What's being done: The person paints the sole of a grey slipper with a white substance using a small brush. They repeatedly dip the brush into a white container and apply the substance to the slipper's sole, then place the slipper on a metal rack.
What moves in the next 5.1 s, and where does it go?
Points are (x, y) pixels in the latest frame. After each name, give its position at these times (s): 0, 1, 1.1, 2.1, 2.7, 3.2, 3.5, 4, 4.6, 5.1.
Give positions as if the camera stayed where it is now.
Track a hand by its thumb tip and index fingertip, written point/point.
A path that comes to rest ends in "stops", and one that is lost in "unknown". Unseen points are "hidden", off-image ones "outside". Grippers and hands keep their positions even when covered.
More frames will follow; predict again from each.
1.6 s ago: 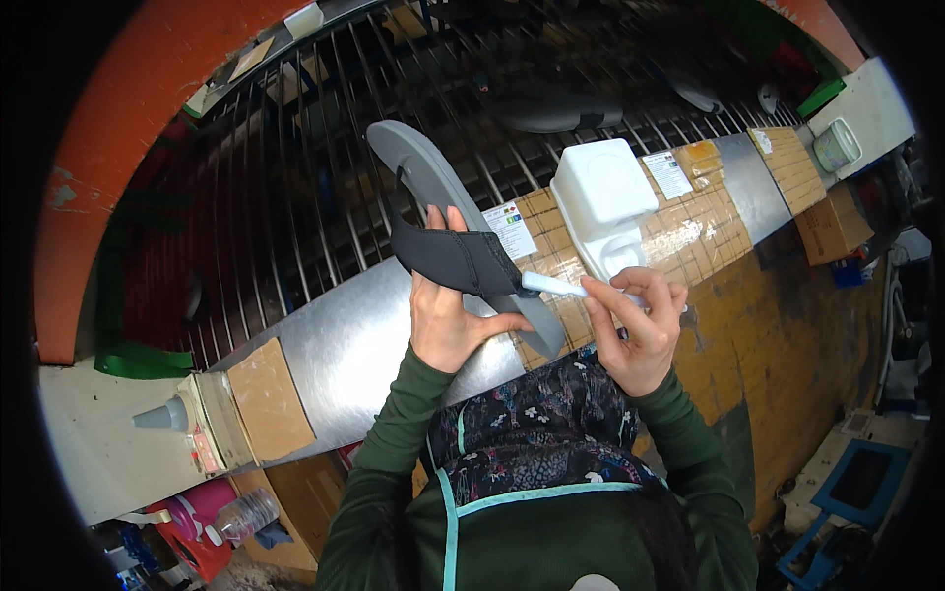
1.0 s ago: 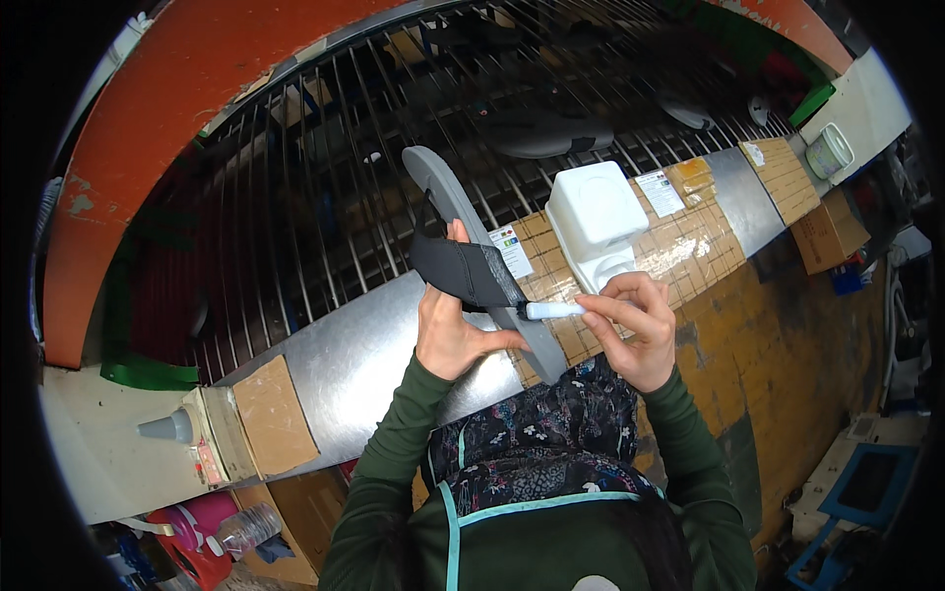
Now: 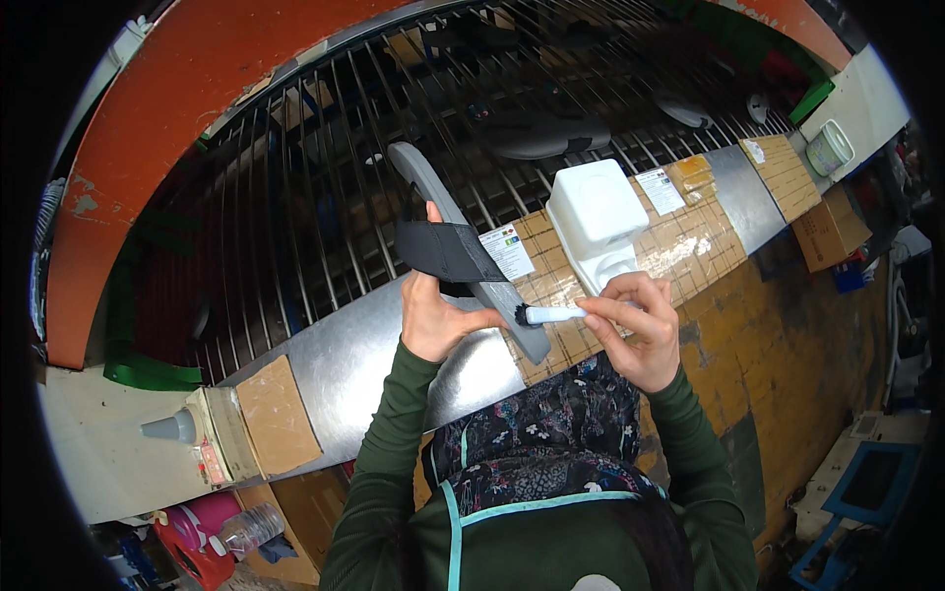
grey slipper with black strap: (465, 254) (470, 246) (471, 246) (496, 251) (532, 291) (543, 302) (543, 304) (547, 314) (548, 317) (551, 321)
small white brush: (573, 312) (574, 292) (573, 290) (555, 254) (543, 241) (549, 240) (551, 245) (557, 255) (569, 269) (573, 275)
left hand: (505, 319)/(440, 210) (494, 266)/(418, 193) (495, 262)/(419, 192) (486, 245)/(510, 233) (473, 257)/(554, 254) (477, 252)/(567, 264) (477, 251)/(572, 267) (476, 250)/(572, 270) (472, 255)/(572, 283) (474, 257)/(573, 287)
right hand: (588, 320)/(585, 300) (591, 302)/(587, 279) (591, 298)/(586, 275) (570, 261)/(562, 238) (561, 242)/(549, 224) (571, 241)/(552, 227) (571, 246)/(554, 230) (578, 253)/(562, 238) (583, 264)/(572, 250) (590, 273)/(578, 257)

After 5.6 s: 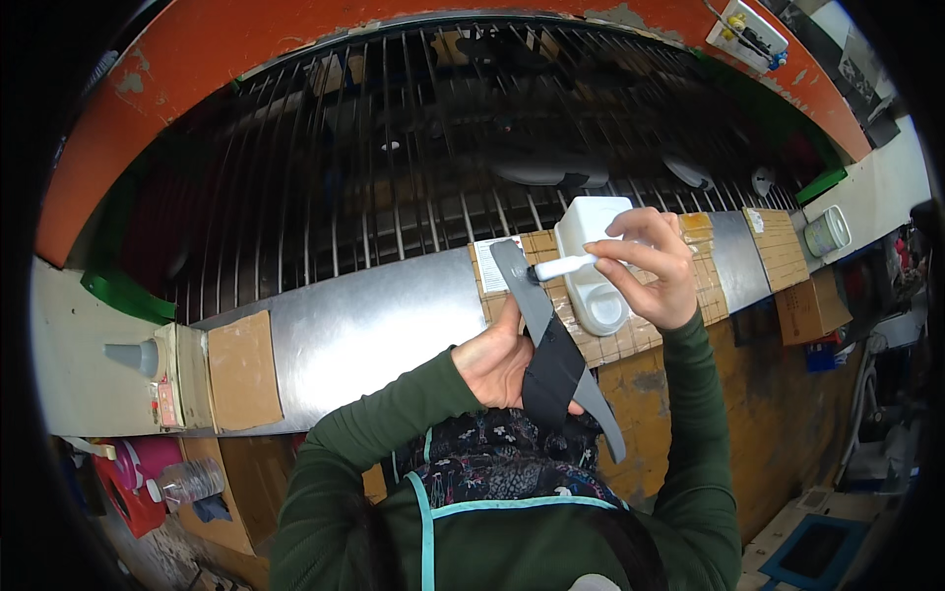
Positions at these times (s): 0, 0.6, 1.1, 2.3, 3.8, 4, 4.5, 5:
grey slipper with black strap: (555, 352) (558, 355) (561, 358) (524, 350) (431, 270) (445, 279) (475, 283) (481, 286)
small white brush: (582, 260) (582, 278) (605, 267) (590, 325) (652, 349) (643, 346) (645, 338) (630, 324)
right hand: (599, 267)/(594, 248) (600, 279)/(592, 266) (619, 273)/(617, 254) (602, 321)/(596, 305) (650, 361)/(648, 358) (646, 353)/(644, 351) (648, 343)/(650, 338) (638, 331)/(641, 331)

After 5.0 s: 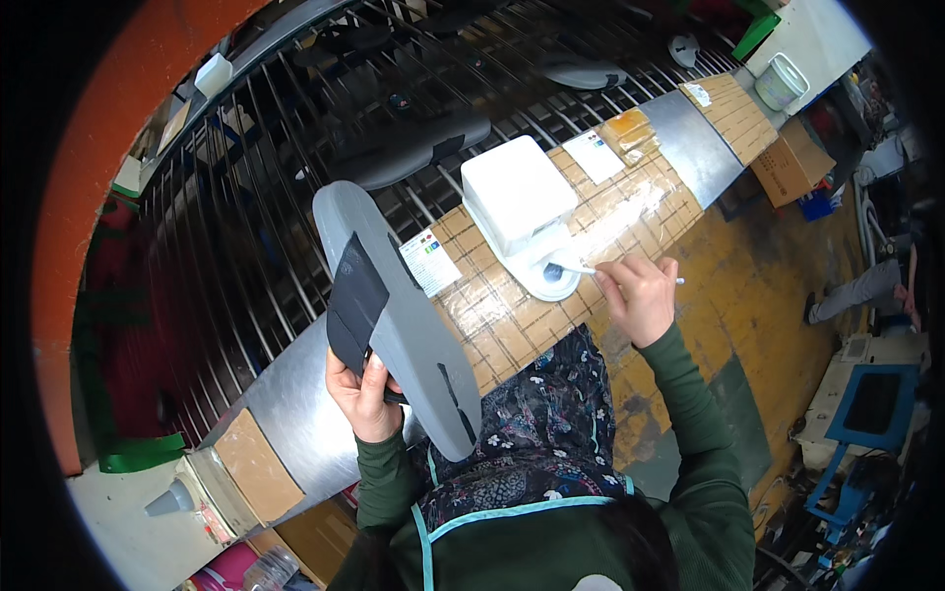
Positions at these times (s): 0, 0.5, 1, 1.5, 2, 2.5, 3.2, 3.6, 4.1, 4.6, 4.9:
grey slipper with black strap: (396, 318) (446, 300) (439, 311) (446, 313) (441, 315) (441, 317) (429, 308) (438, 310) (435, 308) (421, 305) (413, 302)
small white brush: (591, 270) (577, 267) (502, 303) (504, 254) (497, 260) (498, 271) (497, 291) (497, 253) (498, 274) (499, 291) (499, 303)
left hand: (375, 349)/(363, 329) (433, 332)/(417, 305) (448, 355)/(428, 332) (451, 369)/(434, 351) (447, 369)/(431, 349) (446, 368)/(427, 349) (433, 360)/(414, 336) (441, 364)/(423, 339) (437, 358)/(419, 340) (423, 350)/(404, 330) (415, 343)/(395, 325)
right hand: (603, 275)/(606, 274) (588, 285)/(588, 273) (517, 319)/(509, 296) (520, 272)/(515, 245) (517, 271)/(505, 246) (520, 279)/(503, 254) (522, 292)/(503, 270) (523, 261)/(511, 235) (523, 280)/(509, 259) (527, 291)/(508, 275) (522, 301)/(504, 287)

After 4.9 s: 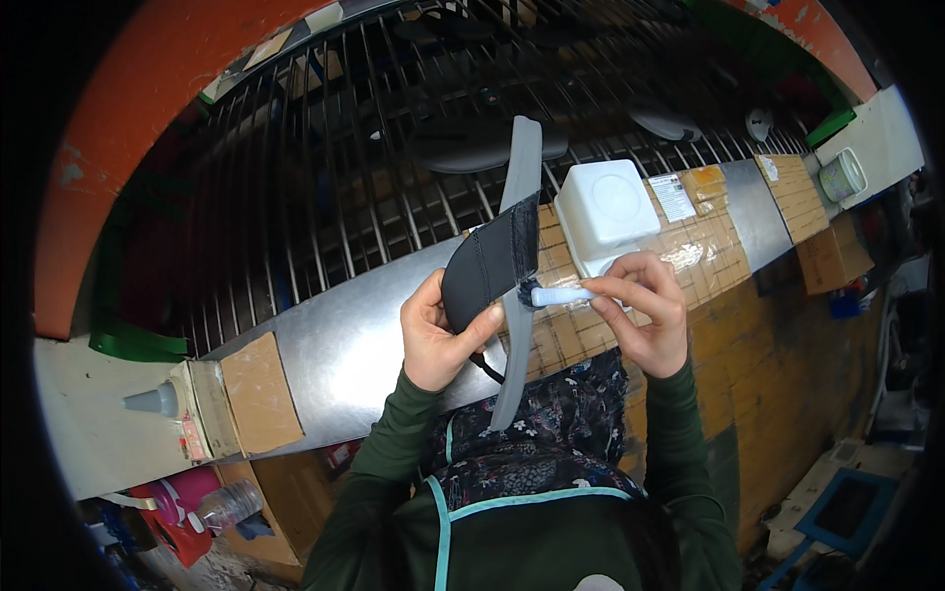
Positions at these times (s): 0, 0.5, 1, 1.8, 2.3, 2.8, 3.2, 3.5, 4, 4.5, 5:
grey slipper with black strap: (506, 269) (492, 255) (480, 252) (479, 267) (437, 248) (446, 253) (445, 250) (443, 247) (430, 234) (423, 233) (453, 234)
small white brush: (579, 294) (568, 306) (561, 322) (546, 272) (570, 335) (556, 288) (558, 299) (561, 308) (564, 318) (562, 308) (546, 266)
left hand: (498, 307)/(482, 285) (484, 289)/(467, 260) (470, 281)/(453, 258) (466, 293)/(431, 243) (466, 287)/(420, 267) (479, 303)/(434, 278) (476, 298)/(431, 271) (472, 291)/(426, 268) (454, 272)/(414, 256) (436, 245)/(410, 233) (427, 215)/(431, 216)
right hand: (598, 298)/(590, 280) (578, 317)/(576, 294) (571, 330)/(570, 309) (555, 293)/(545, 274) (575, 344)/(569, 323) (568, 304)/(564, 281) (573, 308)/(567, 288) (574, 318)/(569, 298) (575, 326)/(571, 306) (573, 318)/(567, 295) (558, 277)/(551, 255)

